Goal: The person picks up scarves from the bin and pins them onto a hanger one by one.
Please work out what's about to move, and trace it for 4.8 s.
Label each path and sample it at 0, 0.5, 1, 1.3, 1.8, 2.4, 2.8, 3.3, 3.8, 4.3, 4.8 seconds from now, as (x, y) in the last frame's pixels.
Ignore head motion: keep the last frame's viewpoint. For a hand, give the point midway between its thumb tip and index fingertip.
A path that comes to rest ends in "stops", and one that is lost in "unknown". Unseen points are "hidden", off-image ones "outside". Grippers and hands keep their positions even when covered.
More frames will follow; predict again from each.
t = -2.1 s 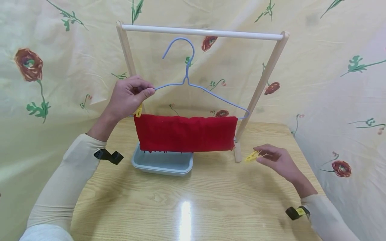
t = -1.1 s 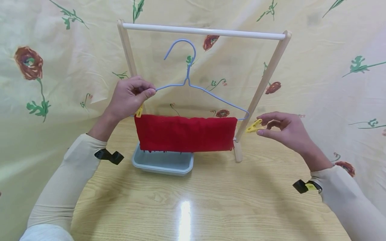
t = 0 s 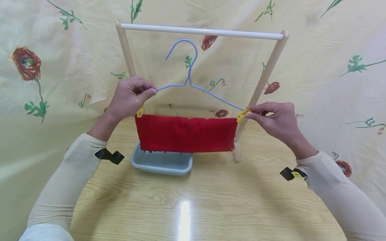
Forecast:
yellow clothespin: (243, 116) (240, 118) (238, 120) (238, 118) (237, 121) (235, 120) (237, 117) (236, 116) (235, 118) (237, 120) (237, 122)
right hand: (254, 114) (250, 116) (247, 119) (246, 119) (246, 120) (244, 120) (242, 116) (241, 115) (246, 105) (232, 99) (220, 100)

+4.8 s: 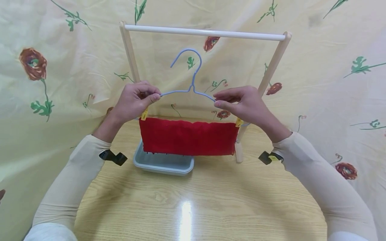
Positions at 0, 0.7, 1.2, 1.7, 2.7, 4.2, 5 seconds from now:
blue wire hanger: (192, 87) (194, 88) (195, 88) (196, 86) (212, 80) (228, 69) (230, 46)
red scarf: (189, 137) (190, 138) (191, 138) (193, 137) (205, 135) (217, 127) (220, 112)
yellow clothespin: (144, 116) (145, 116) (146, 116) (148, 115) (161, 108) (174, 95) (178, 73)
yellow clothespin: (239, 123) (240, 125) (239, 125) (241, 125) (256, 123) (269, 119) (272, 105)
left hand: (167, 97) (168, 98) (170, 99) (168, 96) (141, 80) (151, 94) (149, 95)
right hand: (222, 101) (219, 104) (219, 102) (221, 100) (237, 95) (251, 86) (252, 66)

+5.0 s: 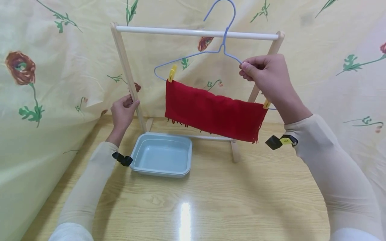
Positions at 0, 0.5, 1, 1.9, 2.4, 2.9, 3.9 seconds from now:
blue wire hanger: (223, 46) (212, 44) (207, 48) (206, 57) (204, 62) stops
red scarf: (215, 112) (208, 108) (203, 109) (201, 113) (200, 114) (200, 113) (197, 115)
yellow clothespin: (267, 104) (253, 101) (246, 103) (240, 110) (238, 113) (237, 111) (234, 113)
right hand: (246, 65) (234, 61) (229, 66) (225, 75) (224, 79) (222, 79) (229, 82)

